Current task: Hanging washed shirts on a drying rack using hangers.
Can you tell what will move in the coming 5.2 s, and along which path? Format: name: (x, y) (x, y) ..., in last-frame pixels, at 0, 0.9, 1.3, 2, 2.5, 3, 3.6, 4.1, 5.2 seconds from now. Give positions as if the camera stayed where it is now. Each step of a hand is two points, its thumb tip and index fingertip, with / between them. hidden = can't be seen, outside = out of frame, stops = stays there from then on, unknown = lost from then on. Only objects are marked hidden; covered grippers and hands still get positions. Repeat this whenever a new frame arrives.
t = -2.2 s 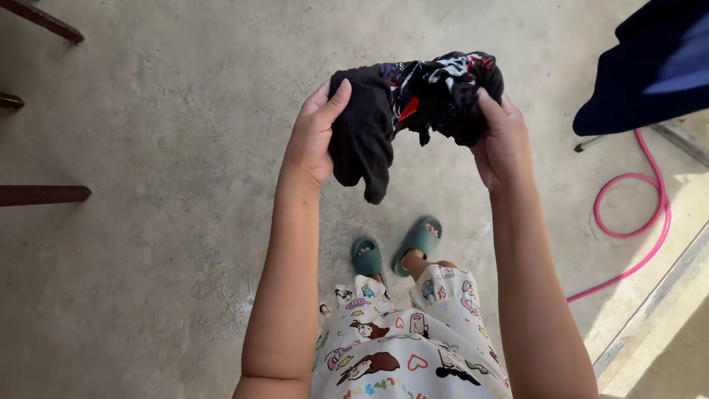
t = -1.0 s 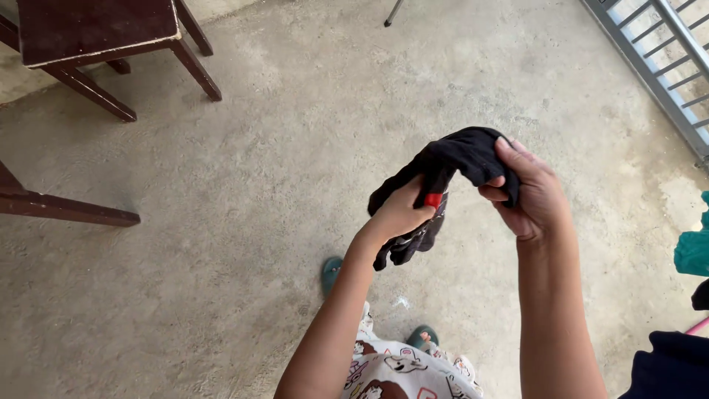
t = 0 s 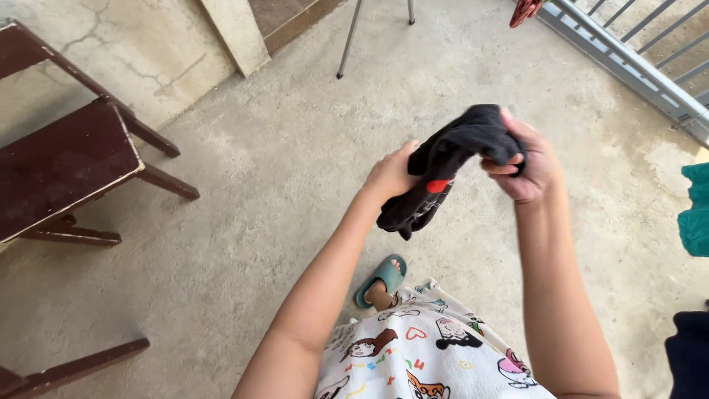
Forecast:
black graphic T-shirt: (445, 164) (402, 87) (437, 85) (444, 51) (438, 60) (470, 54) (441, 69) (459, 71) (474, 128)
black plastic hanger: hidden outside outside outside outside outside (575, 23) (545, 51) (536, 50)
left hand: (424, 169)/(417, 143) (474, 34)/(479, 6) (411, 20)/(417, 21) (443, 27)/(452, 9) (451, 25)/(456, 9) (471, 8)/outside (454, 25)/(467, 14) (486, 50)/(498, 45) (465, 91)/(469, 84)
right hand: (509, 115)/(499, 123) (447, 84)/(442, 74) (480, 109)/(473, 103) (533, 22)/(533, 21) outside outside (579, 120)/(571, 121) (537, 130)/(521, 133) (534, 125)/(537, 113)

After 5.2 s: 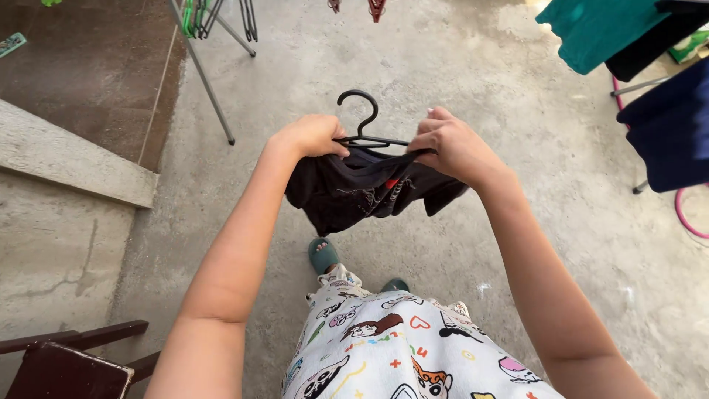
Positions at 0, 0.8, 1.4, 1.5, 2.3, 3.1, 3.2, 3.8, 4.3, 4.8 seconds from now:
black graphic T-shirt: (374, 186) (453, 186) (485, 179) (492, 176) (531, 173) (541, 174) (544, 168) (548, 145) (558, 141) (609, 117)
black plastic hanger: (371, 140) (485, 131) (547, 152) (561, 143) (641, 115) outside outside (708, 93) outside outside
left hand: (342, 156)/(340, 145) (381, 101)/(389, 69) (412, 66)/(408, 67) (426, 66)/(421, 66) (464, 129)/(465, 106) (383, 174)/(383, 168) (393, 169)/(392, 162) (422, 167)/(419, 158) (488, 134)/(507, 150) (593, 47)/(602, 28)
right hand: (417, 161)/(411, 150) (538, 173)/(538, 170) (604, 206)/(599, 206) (609, 202)/(607, 199) (669, 188)/(657, 198) outside/(695, 215) (705, 201)/(690, 207) outside/(697, 171) outside outside

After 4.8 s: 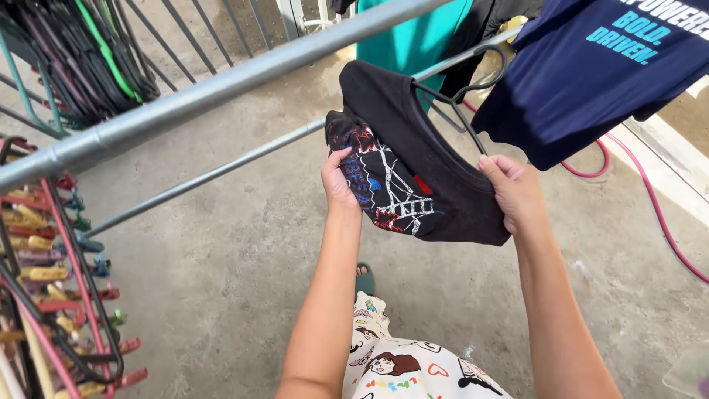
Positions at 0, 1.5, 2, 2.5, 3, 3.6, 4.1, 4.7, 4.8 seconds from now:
black graphic T-shirt: (410, 172) (351, 37) (384, 34) (384, 34) (384, 34) (384, 34) hidden hidden hidden
black plastic hanger: (452, 105) outside outside outside hidden hidden hidden hidden hidden
left hand: (348, 149)/(346, 129) (349, 25)/(339, 33) (397, 35)/(391, 32) (509, 95)/(511, 89) (634, 206)/(635, 198) outside outside outside outside
right hand: (483, 160)/(477, 171) outside outside (554, 89)/(571, 76) (679, 234)/(702, 231) outside outside outside outside

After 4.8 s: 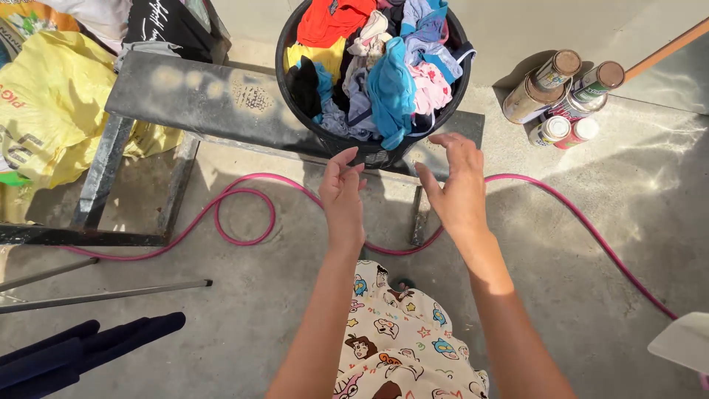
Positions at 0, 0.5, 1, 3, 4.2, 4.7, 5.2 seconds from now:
yellow collared shirt: (316, 57) (316, 57) (317, 46) (336, 25) (256, 253) outside outside
red garment: (335, 19) (335, 19) (367, 27) hidden hidden hidden hidden
left hand: (353, 169)/(355, 150) (348, 109)/(319, 84) (329, 99)/(329, 91) (339, 108)/(329, 91) (260, 251)/(257, 239) outside outside
right hand: (420, 170)/(434, 140) (356, 90)/(350, 68) (365, 87)/(363, 73) (385, 0)/(362, 0) (322, 146)/(309, 158) outside outside

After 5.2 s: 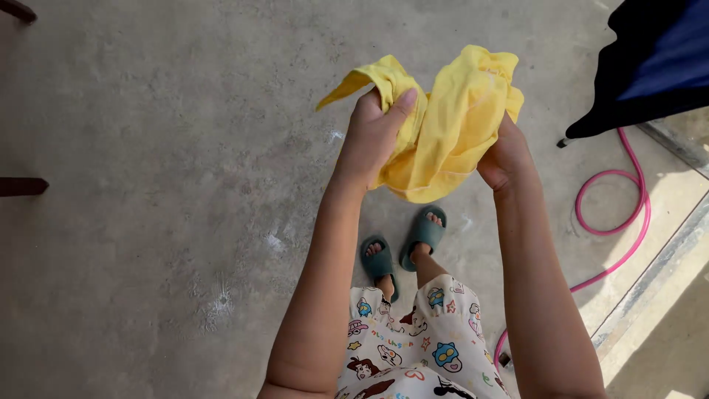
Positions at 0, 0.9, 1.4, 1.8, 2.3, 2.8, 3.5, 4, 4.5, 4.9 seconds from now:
yellow collared shirt: (443, 127) outside outside outside outside outside outside outside outside outside
left hand: (413, 89)/(416, 91) outside outside outside outside outside outside outside outside outside
right hand: (489, 89)/(466, 81) outside outside outside outside outside outside outside outside outside

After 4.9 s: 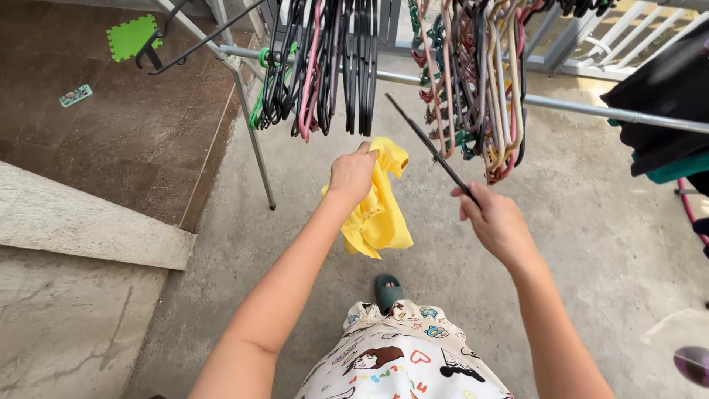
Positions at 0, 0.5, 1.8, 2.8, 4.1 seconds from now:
yellow collared shirt: (377, 211) (382, 208) (499, 257) (558, 220) outside
black plastic hanger: (434, 153) (487, 219) (578, 215) outside outside
left hand: (366, 164)/(373, 153) (382, 159)/(397, 146) (532, 185)/(523, 181) (694, 188)/(693, 180) outside
right hand: (465, 197)/(458, 193) (544, 266)/(528, 260) (646, 268)/(655, 260) (597, 224)/(597, 219) outside

